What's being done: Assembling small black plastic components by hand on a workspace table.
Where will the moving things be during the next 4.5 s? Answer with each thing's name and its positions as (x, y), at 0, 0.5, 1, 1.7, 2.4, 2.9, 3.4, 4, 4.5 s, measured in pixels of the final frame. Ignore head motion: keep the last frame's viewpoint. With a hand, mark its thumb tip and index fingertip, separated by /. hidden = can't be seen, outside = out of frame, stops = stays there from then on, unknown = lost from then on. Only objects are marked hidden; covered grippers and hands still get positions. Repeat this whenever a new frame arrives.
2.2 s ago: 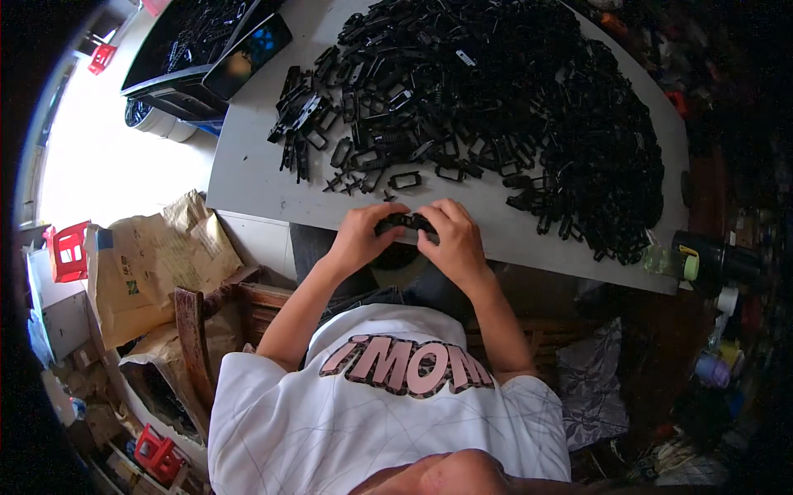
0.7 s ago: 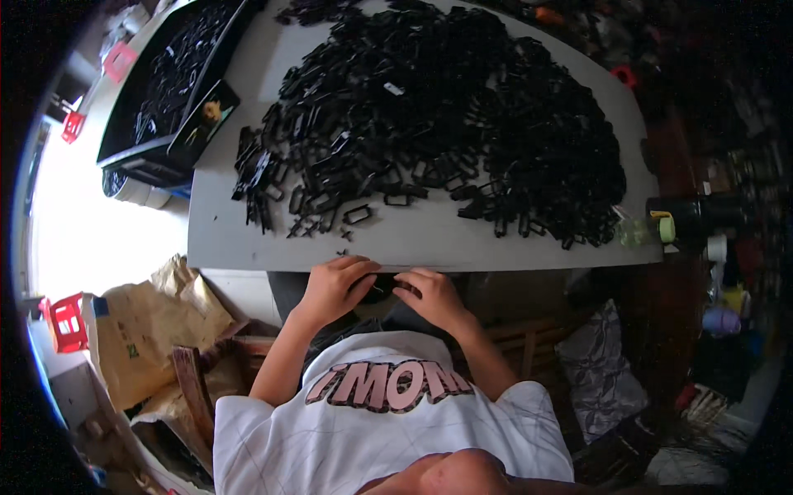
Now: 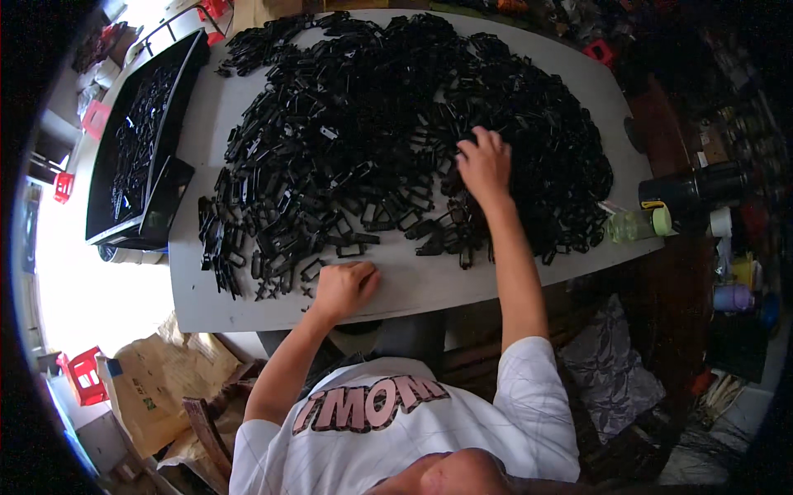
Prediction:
left hand: (377, 274)/(369, 275) (382, 267)/(373, 268) (382, 272)/(375, 271) (383, 270)/(371, 273) (381, 274)/(372, 275) (379, 277)/(367, 282) (377, 281)/(365, 285) (377, 285)/(363, 292) (376, 287)/(364, 292)
right hand: (465, 155)/(465, 143) (450, 107)/(445, 98) (478, 116)/(478, 111) (465, 97)/(461, 91) (494, 118)/(497, 111) (530, 102)/(527, 96) (485, 93)/(472, 78) (507, 62)/(501, 59) (488, 56)/(485, 49)

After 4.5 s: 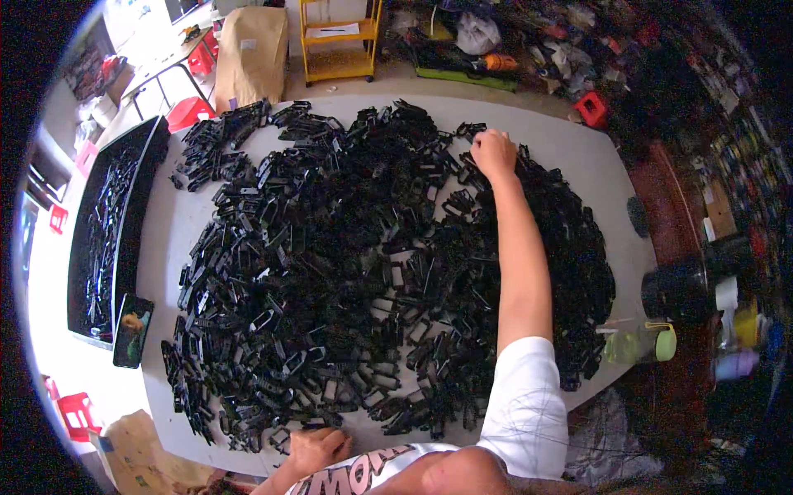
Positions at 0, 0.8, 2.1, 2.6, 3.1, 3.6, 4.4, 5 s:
small black slotted clip: hidden hidden hidden hidden hidden hidden (373, 429) (352, 434)
left hand: (349, 441)/(336, 446) (352, 441)/(337, 446) (344, 438)/(335, 440) (346, 439)/(333, 443) (344, 439)/(334, 443) (344, 437)/(334, 442) (351, 436)/(341, 435) (278, 459)/(275, 460)
right hand: (477, 150)/(474, 141) (527, 157)/(537, 153) (566, 202)/(568, 197) (516, 232)/(518, 216) (555, 220)/(559, 208) (524, 223)/(524, 211) (379, 428)/(376, 421) (360, 400)/(369, 393)

